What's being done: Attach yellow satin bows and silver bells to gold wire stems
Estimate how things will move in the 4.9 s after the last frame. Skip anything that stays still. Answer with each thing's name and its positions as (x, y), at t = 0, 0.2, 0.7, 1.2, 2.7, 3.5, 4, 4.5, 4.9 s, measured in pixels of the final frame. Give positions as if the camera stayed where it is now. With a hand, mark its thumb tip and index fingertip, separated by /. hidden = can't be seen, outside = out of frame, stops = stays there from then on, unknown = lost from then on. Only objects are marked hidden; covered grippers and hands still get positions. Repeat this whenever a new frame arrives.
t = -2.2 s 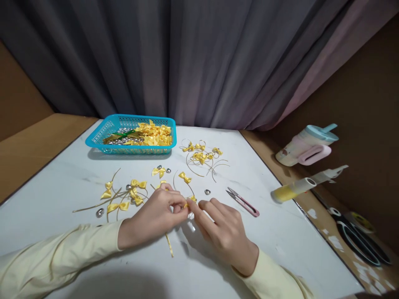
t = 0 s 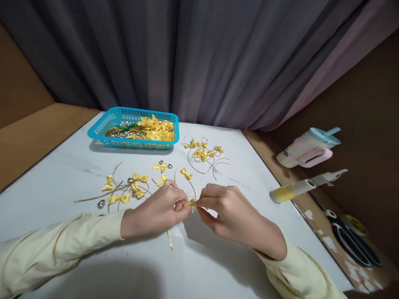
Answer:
yellow satin bows on gold wire stem: (191, 203) (191, 204) (190, 205) (188, 208) (187, 214) (189, 210) (186, 210) (186, 210) (186, 214)
left hand: (186, 205)/(174, 211) (185, 205)/(173, 212) (182, 207)/(174, 212) (182, 208)/(174, 212) (180, 216)/(174, 218) (183, 211)/(174, 213) (181, 211)/(173, 212) (180, 211)/(173, 212) (180, 216)/(174, 215)
right hand: (203, 207)/(198, 215) (202, 213)/(195, 217) (197, 212)/(198, 221) (198, 213)/(197, 214) (198, 216)/(197, 222) (197, 221)/(197, 219) (195, 217)/(189, 206) (197, 213)/(190, 210) (197, 215)/(192, 217)

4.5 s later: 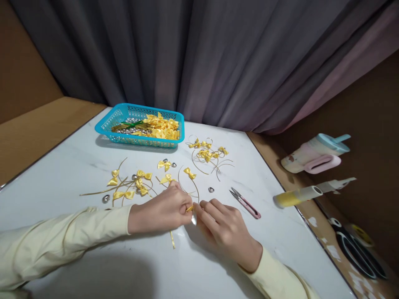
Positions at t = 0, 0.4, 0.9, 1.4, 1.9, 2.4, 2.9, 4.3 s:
yellow satin bows on gold wire stem: (190, 209) (190, 214) (190, 215) (191, 218) (192, 210) (191, 214) (193, 222) (191, 227)
left hand: (183, 211)/(178, 211) (183, 215)/(178, 214) (184, 217)/(179, 215) (184, 220)/(178, 219) (186, 211)/(178, 211) (186, 217)/(178, 214) (187, 227)/(178, 225) (188, 231)/(180, 228)
right hand: (201, 214)/(194, 209) (200, 215)/(195, 217) (198, 213)/(197, 220) (200, 214)/(201, 226) (203, 215)/(204, 227) (198, 213)/(196, 220) (204, 219)/(198, 230) (202, 221)/(201, 236)

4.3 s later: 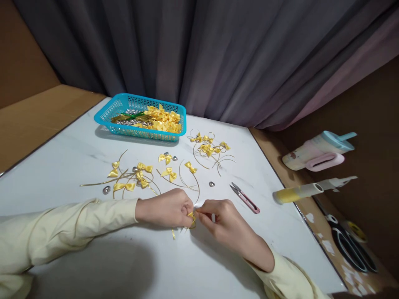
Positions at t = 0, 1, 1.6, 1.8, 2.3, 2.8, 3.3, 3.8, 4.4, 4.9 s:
yellow satin bows on gold wire stem: (192, 219) (195, 218) (194, 222) (194, 223) (195, 222) (197, 208) (198, 202) (198, 196) (201, 195) (206, 189)
left hand: (188, 223)/(181, 221) (193, 220)/(184, 220) (189, 223)/(181, 221) (189, 224)/(181, 221) (194, 224)/(184, 225) (198, 208)/(182, 208) (198, 203)/(184, 206) (197, 197)/(182, 200) (201, 197)/(187, 204) (205, 192)/(190, 210)
right hand: (203, 215)/(201, 228) (210, 218)/(207, 230) (206, 216)/(206, 232) (202, 215)/(202, 231) (201, 216)/(201, 231) (206, 205)/(200, 213) (204, 198)/(201, 204) (199, 211)/(206, 209) (198, 208)/(203, 219) (204, 200)/(203, 217)

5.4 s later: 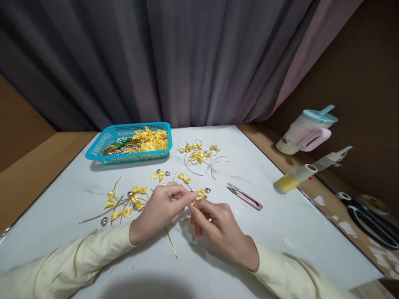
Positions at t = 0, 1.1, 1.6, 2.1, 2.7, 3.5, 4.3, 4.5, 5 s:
yellow satin bows on gold wire stem: (198, 197) (199, 205) (204, 222) (203, 218) (207, 227) (196, 200) (198, 216) (196, 219) (194, 224)
left hand: (196, 193)/(189, 210) (198, 204)/(184, 218) (204, 217)/(186, 228) (201, 212)/(183, 224) (205, 225)/(188, 236) (195, 211)/(188, 220) (202, 205)/(187, 216) (204, 208)/(195, 219) (202, 210)/(205, 219)
right hand: (192, 207)/(197, 226) (200, 203)/(211, 182) (201, 201)/(207, 181) (200, 202)/(206, 181) (217, 178)/(229, 168) (208, 193)/(209, 180) (214, 178)/(217, 172) (213, 175)/(216, 171) (205, 177)/(208, 175)

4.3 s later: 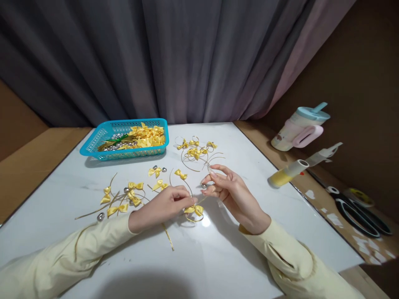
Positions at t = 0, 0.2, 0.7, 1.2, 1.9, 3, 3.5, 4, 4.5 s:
yellow satin bows on gold wire stem: (194, 210) (192, 213) (190, 218) (187, 197) (186, 189) (182, 192) (182, 194) (181, 190) (179, 185)
pink-handled thread snips: (244, 193) (244, 193) (244, 193) (234, 189) (201, 191) (194, 189) (196, 188) (215, 191) hidden
left hand: (198, 199)/(183, 210) (200, 202)/(191, 213) (198, 204)/(201, 213) (190, 185)/(193, 190) (187, 179)/(193, 181) (188, 180)/(195, 180) (187, 180)/(193, 180) (184, 174)/(190, 178) (159, 154)/(150, 162)
right hand: (210, 173)/(213, 167) (209, 171)/(212, 167) (202, 172)/(204, 171) (232, 192)/(236, 193) (199, 194)/(208, 205) (190, 189)/(190, 198) (191, 188)/(188, 195) (216, 192)/(221, 199) (188, 184)/(189, 187)

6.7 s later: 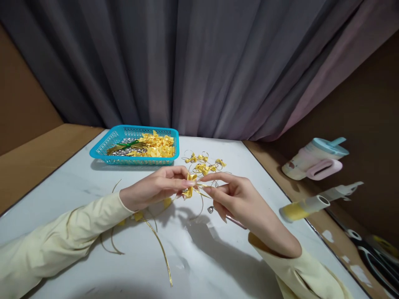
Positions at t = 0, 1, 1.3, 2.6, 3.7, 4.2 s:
yellow satin bows on gold wire stem: (190, 186) (188, 196) (190, 203) (190, 202) (203, 161) (207, 164)
left hand: (194, 184)/(191, 185) (192, 195)/(188, 192) (195, 203)/(190, 199) (195, 203)/(187, 201) (213, 163)/(216, 168) unknown
right hand: (205, 186)/(198, 183) (204, 196)/(205, 191) (214, 192)/(205, 184) (201, 194)/(194, 187) unknown

